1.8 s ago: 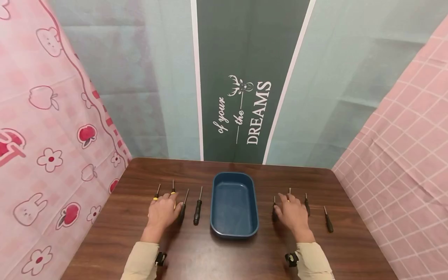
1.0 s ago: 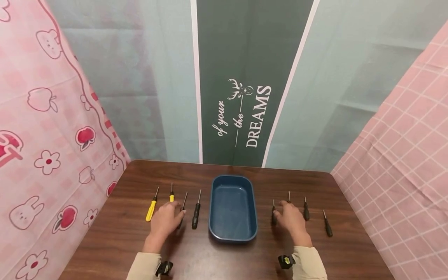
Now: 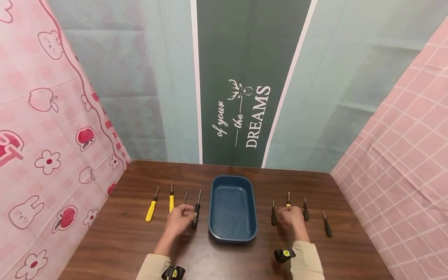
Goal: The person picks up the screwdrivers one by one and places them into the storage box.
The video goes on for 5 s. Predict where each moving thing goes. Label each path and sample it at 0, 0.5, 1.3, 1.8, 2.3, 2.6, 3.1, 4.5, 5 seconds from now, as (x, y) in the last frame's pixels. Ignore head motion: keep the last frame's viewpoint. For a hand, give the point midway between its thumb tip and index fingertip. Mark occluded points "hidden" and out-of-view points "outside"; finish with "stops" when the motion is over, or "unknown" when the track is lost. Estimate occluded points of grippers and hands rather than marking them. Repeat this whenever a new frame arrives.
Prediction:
black-handled screwdriver: (273, 215) (273, 215) (271, 214) (271, 211) (269, 211) (266, 211) (258, 206) (234, 208) (228, 213)
left hand: (198, 214) (207, 217) (213, 221) stops
right hand: (287, 217) (282, 217) (280, 219) (279, 217) (276, 215) (273, 214) (263, 210) (239, 212) (232, 219)

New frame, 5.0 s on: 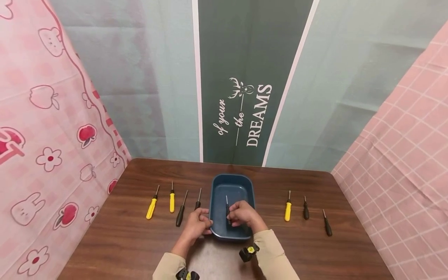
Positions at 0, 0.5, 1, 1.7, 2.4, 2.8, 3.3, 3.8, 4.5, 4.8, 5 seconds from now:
black-handled screwdriver: (228, 212) (222, 211) (217, 209) stops
right hand: (232, 218) (226, 216) (222, 213) (222, 212) (228, 210) (237, 209) (248, 209) (259, 207) (273, 207) (279, 207) (283, 207)

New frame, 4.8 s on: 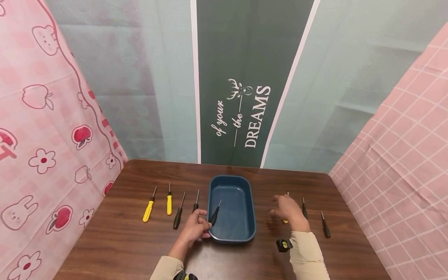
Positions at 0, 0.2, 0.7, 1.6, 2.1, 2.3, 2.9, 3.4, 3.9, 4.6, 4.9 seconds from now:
yellow-handled screwdriver: (286, 209) (286, 209) (286, 209) (286, 210) (285, 210) (285, 210) (282, 211) (277, 208) (270, 205) (258, 206) (253, 204)
right hand: (278, 209) (281, 209) (288, 210) (295, 213) (293, 216) (293, 215) (290, 215) (286, 214) (278, 210) (265, 212) (259, 210)

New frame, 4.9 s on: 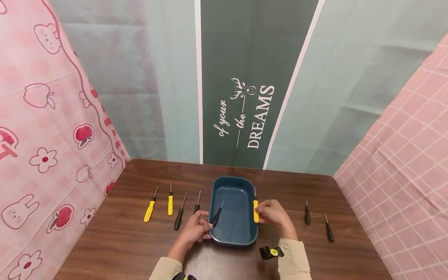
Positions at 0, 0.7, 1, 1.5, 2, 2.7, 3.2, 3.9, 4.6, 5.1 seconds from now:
yellow-handled screwdriver: (255, 207) (240, 206) (235, 208) (231, 211) (225, 215) stops
right hand: (261, 212) (245, 212) (240, 213) (236, 215) (232, 215) (229, 214) (232, 213) (244, 209) (256, 205) (269, 207)

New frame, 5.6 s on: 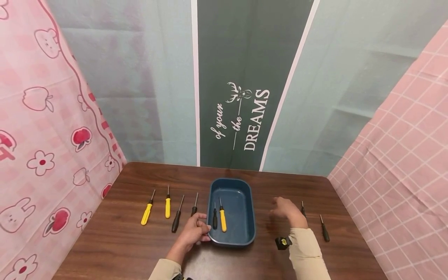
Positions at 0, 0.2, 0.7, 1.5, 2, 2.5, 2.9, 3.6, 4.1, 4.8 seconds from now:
short black-handled screwdriver: (303, 210) (303, 210) (303, 210) (303, 210) (303, 213) (303, 213) (302, 211) (290, 208) (277, 206) (261, 208)
right hand: (277, 210) (282, 211) (295, 212) (311, 215) (311, 215) (311, 219) (310, 215) (297, 210) (284, 210) (268, 211)

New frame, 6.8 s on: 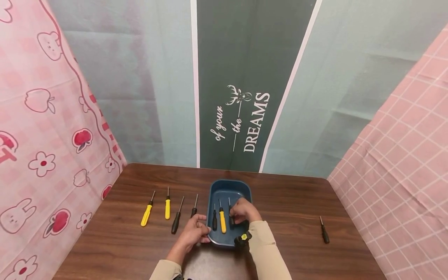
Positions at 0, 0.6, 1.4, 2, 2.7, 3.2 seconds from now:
right hand: (236, 217) (234, 215) (228, 214) (236, 212) (254, 214) (270, 217)

